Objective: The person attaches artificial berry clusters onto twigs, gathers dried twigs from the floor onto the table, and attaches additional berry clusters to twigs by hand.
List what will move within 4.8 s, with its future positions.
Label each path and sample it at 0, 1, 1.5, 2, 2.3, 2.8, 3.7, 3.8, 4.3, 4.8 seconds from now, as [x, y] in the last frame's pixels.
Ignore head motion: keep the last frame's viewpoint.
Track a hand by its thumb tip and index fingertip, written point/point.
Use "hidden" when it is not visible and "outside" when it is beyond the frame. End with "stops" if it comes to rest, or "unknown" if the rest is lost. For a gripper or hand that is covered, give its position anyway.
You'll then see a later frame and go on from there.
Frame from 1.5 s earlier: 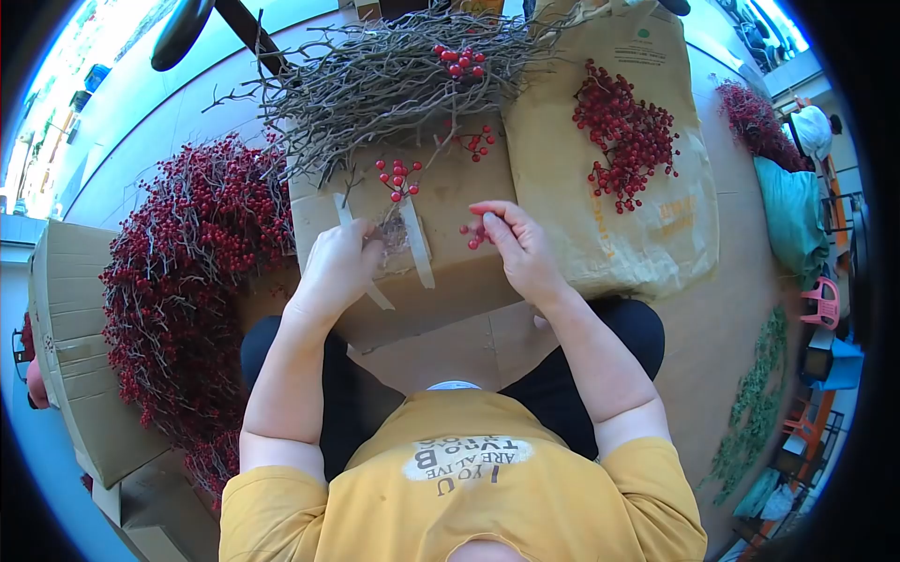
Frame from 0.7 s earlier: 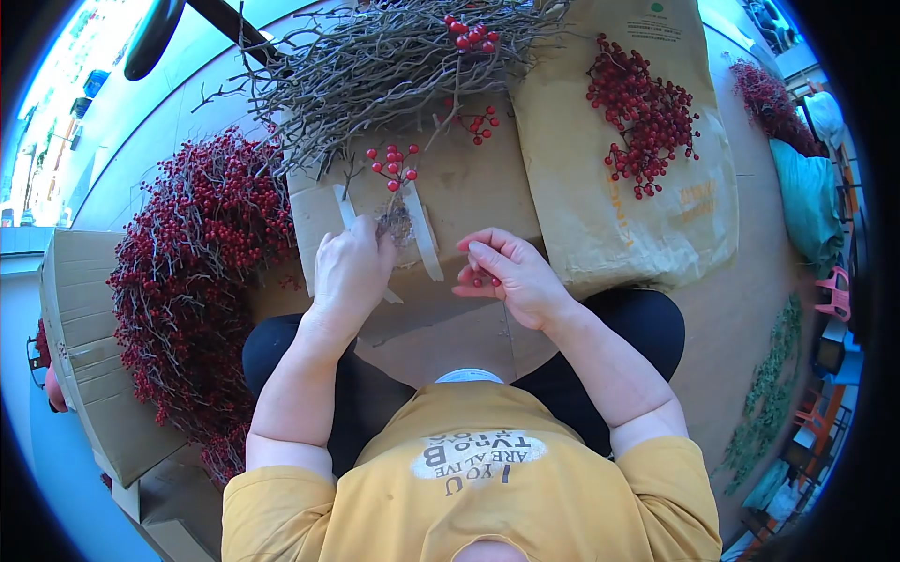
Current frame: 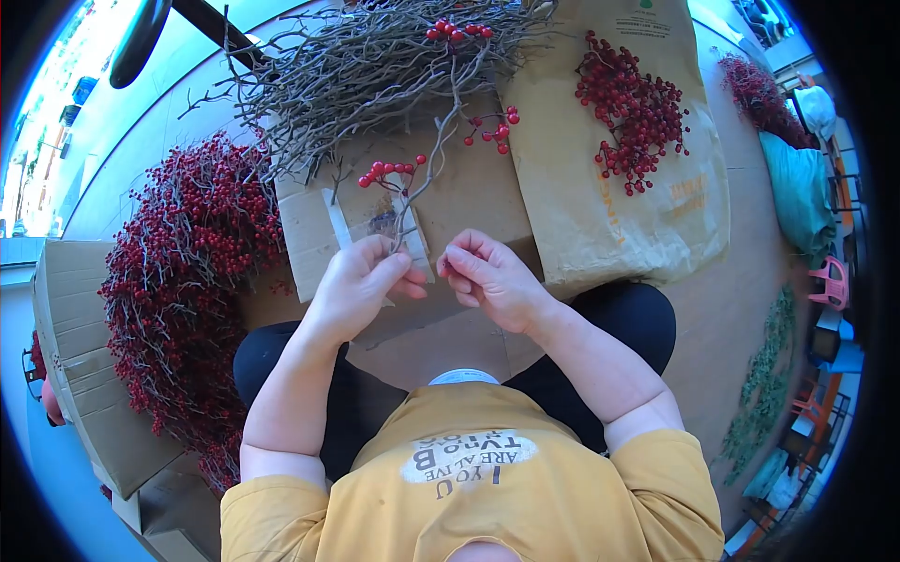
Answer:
grey twig with red berries: [439, 148] [442, 155] [445, 153] [445, 157] [446, 153] [459, 151] [155, 486] [170, 499] [233, 453] hidden
small red berry cluster: hidden [438, 279] [446, 280] [449, 286] [453, 285] [457, 277] hidden hidden hidden hidden
left hand: [404, 255]/[409, 265] [419, 267]/[416, 269] [422, 266]/[421, 271] [420, 272]/[419, 277] [428, 270]/[418, 268] [434, 270]/[426, 264] [203, 515]/[205, 507] [214, 520]/[217, 513] [270, 481]/[278, 478] [194, 352]/[186, 342]
right hand: [454, 251]/[454, 258] [441, 255]/[445, 262] [450, 247]/[452, 258] [445, 259]/[446, 268] [446, 259]/[448, 265] [446, 260]/[448, 261] [665, 116]/[670, 122] [681, 112]/[679, 107] [645, 114]/[628, 104] [654, 117]/[643, 105]

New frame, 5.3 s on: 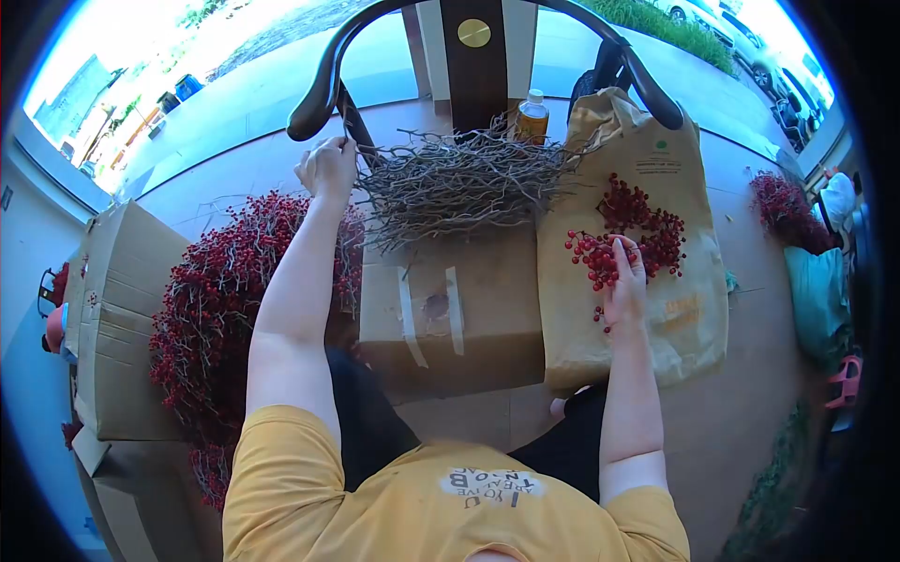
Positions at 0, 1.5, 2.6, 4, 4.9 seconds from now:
grey branching twig: hidden [548, 269] [432, 301] [443, 280] [446, 287]
bunch of red berry clusters: [596, 257] [537, 360] [576, 275] [514, 315] [499, 332]
left hand: [348, 145]/[343, 146] [538, 306]/[535, 278] [428, 309]/[422, 307] [440, 287]/[435, 292] [456, 302]/[456, 307]
right hand: [616, 245]/[615, 237] [532, 324]/[526, 326] [588, 257]/[588, 252] [521, 285]/[519, 288] [502, 302]/[500, 306]

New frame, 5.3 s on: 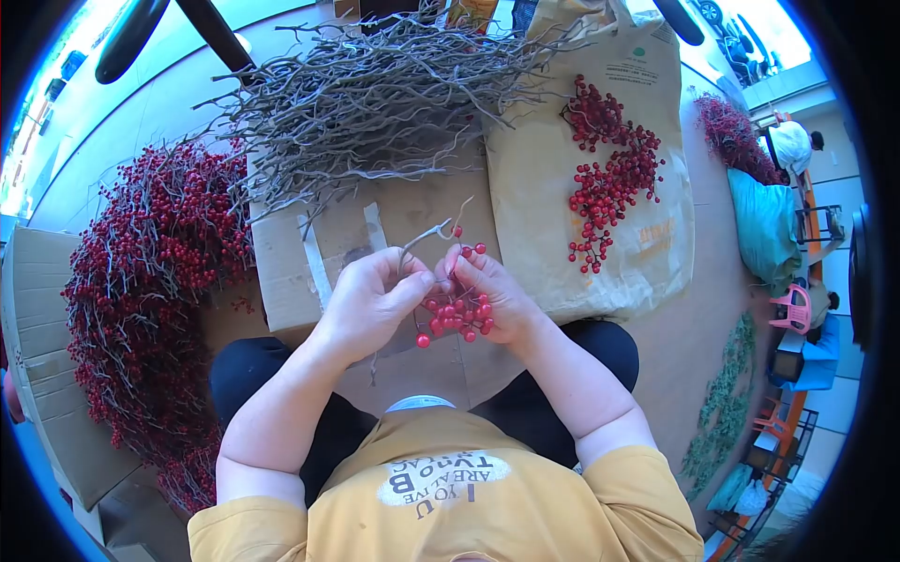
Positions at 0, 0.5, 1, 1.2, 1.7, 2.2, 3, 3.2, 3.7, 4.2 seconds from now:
grey branching twig: [404, 256] [411, 264] [399, 267] [399, 268] [434, 245] [439, 241] [448, 241] [442, 258] [419, 260] [407, 269]
bunch of red berry clusters: [457, 309] [458, 308] [457, 310] [456, 312] [474, 280] [502, 226] [491, 287] [496, 288] [481, 232] [490, 261]
left hand: [429, 277]/[427, 280] [436, 274]/[437, 283] [433, 271]/[434, 278] [434, 272]/[436, 277] [417, 248]/[439, 266] [425, 254]/[432, 268] [443, 262]/[446, 257] [443, 291]/[441, 281] [405, 272]/[411, 279] [389, 285]/[399, 293]
right hand: [459, 258]/[449, 270] [460, 257]/[454, 264] [465, 256]/[454, 271] [461, 259]/[454, 267] [485, 229]/[471, 237] [526, 202]/[509, 191] [461, 282]/[464, 273] [468, 278]/[472, 271] [472, 230]/[479, 201] [484, 234]/[468, 220]

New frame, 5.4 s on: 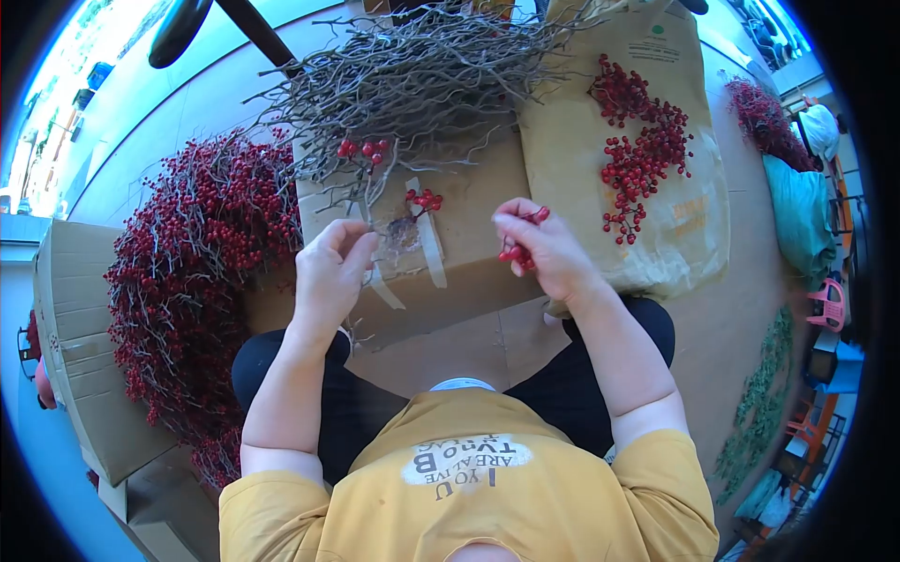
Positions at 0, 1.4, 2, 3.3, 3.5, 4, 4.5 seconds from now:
grey branching twig: [368, 225] [396, 224] [398, 225] [423, 226] [425, 228] [434, 228] [451, 199]
bunch of red berry clusters: [520, 246] [480, 268] [480, 281] [462, 279] [465, 279] [469, 287] [487, 217]
left hand: [370, 238]/[366, 233] [395, 246]/[387, 240] [398, 247]/[388, 243] [424, 257]/[417, 255] [424, 260]/[416, 256] [430, 264]/[426, 260] [394, 237]/[388, 226]
right hand: [498, 219]/[497, 220] [473, 247]/[461, 246] [468, 262]/[457, 263] [450, 263]/[436, 260] [450, 265]/[440, 260] [455, 270]/[449, 263] [483, 199]/[478, 183]

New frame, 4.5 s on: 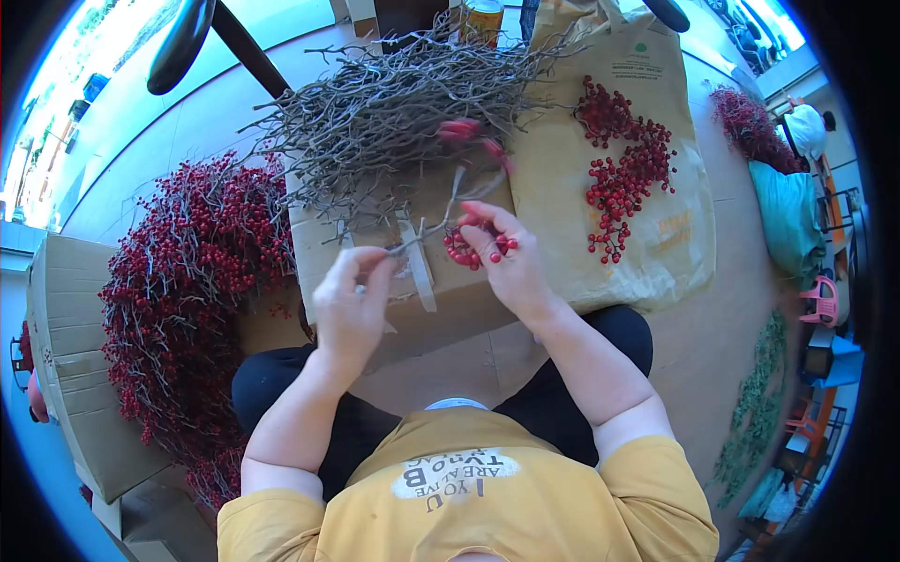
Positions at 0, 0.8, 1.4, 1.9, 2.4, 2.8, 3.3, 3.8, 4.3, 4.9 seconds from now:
grey branching twig: [439, 228] [511, 240] [441, 229] [455, 244] [450, 229] [486, 217] [485, 221] [492, 225] [502, 229] [519, 250]
bunch of red berry clusters: [474, 244] [521, 280] [473, 297] [481, 301] [481, 292] [480, 292] [481, 289] [483, 289] [488, 292] [518, 282]
left hand: [385, 265]/[379, 255] [441, 311]/[434, 279] [380, 272]/[379, 268] [390, 278]/[383, 274] [391, 276]/[385, 267] [430, 286]/[432, 286] [433, 290]/[433, 287] [433, 290]/[436, 288] [440, 300]/[443, 293] [430, 316]/[447, 334]
right hand: [470, 227]/[465, 212] [483, 251]/[478, 250] [459, 272]/[450, 274] [469, 283]/[456, 288] [471, 270]/[462, 275] [472, 267]/[458, 277] [468, 264]/[456, 278] [470, 265]/[458, 282] [473, 271]/[463, 285] [491, 267]/[487, 269]

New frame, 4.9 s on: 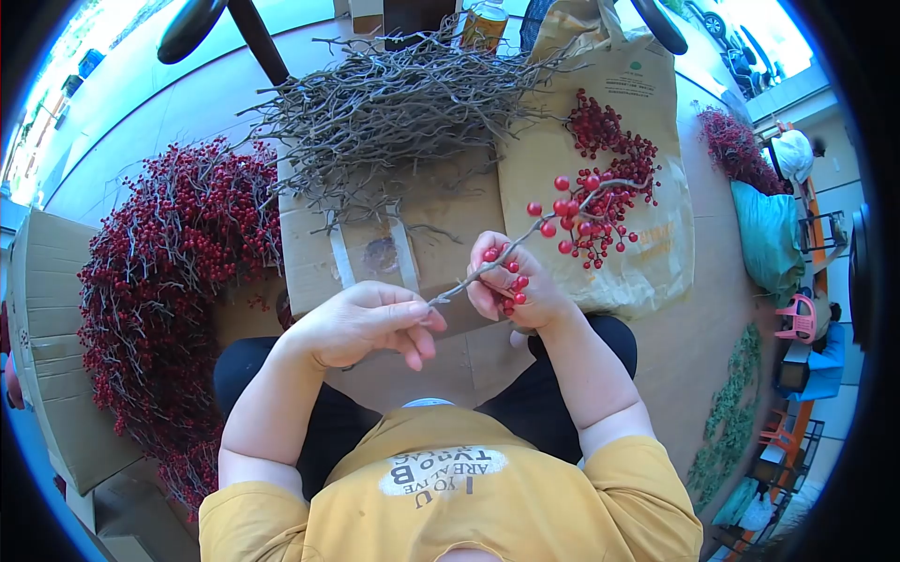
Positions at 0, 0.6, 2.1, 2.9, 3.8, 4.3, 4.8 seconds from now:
grey branching twig: [512, 247] [447, 181] [462, 199] [454, 220] [464, 216] stops
bunch of red berry clusters: [509, 278] [499, 267] [464, 281] [441, 281] [450, 281] stops
left hand: [423, 307]/[437, 327] [368, 247]/[361, 248] [398, 254]/[399, 261] [404, 272]/[405, 279] [407, 273]/[413, 273] stops
right hand: [484, 262]/[479, 265] [498, 259]/[487, 250] [463, 262]/[455, 270] [435, 268]/[423, 274] [442, 266]/[428, 270] [445, 271]/[434, 276] [446, 274]/[438, 277]

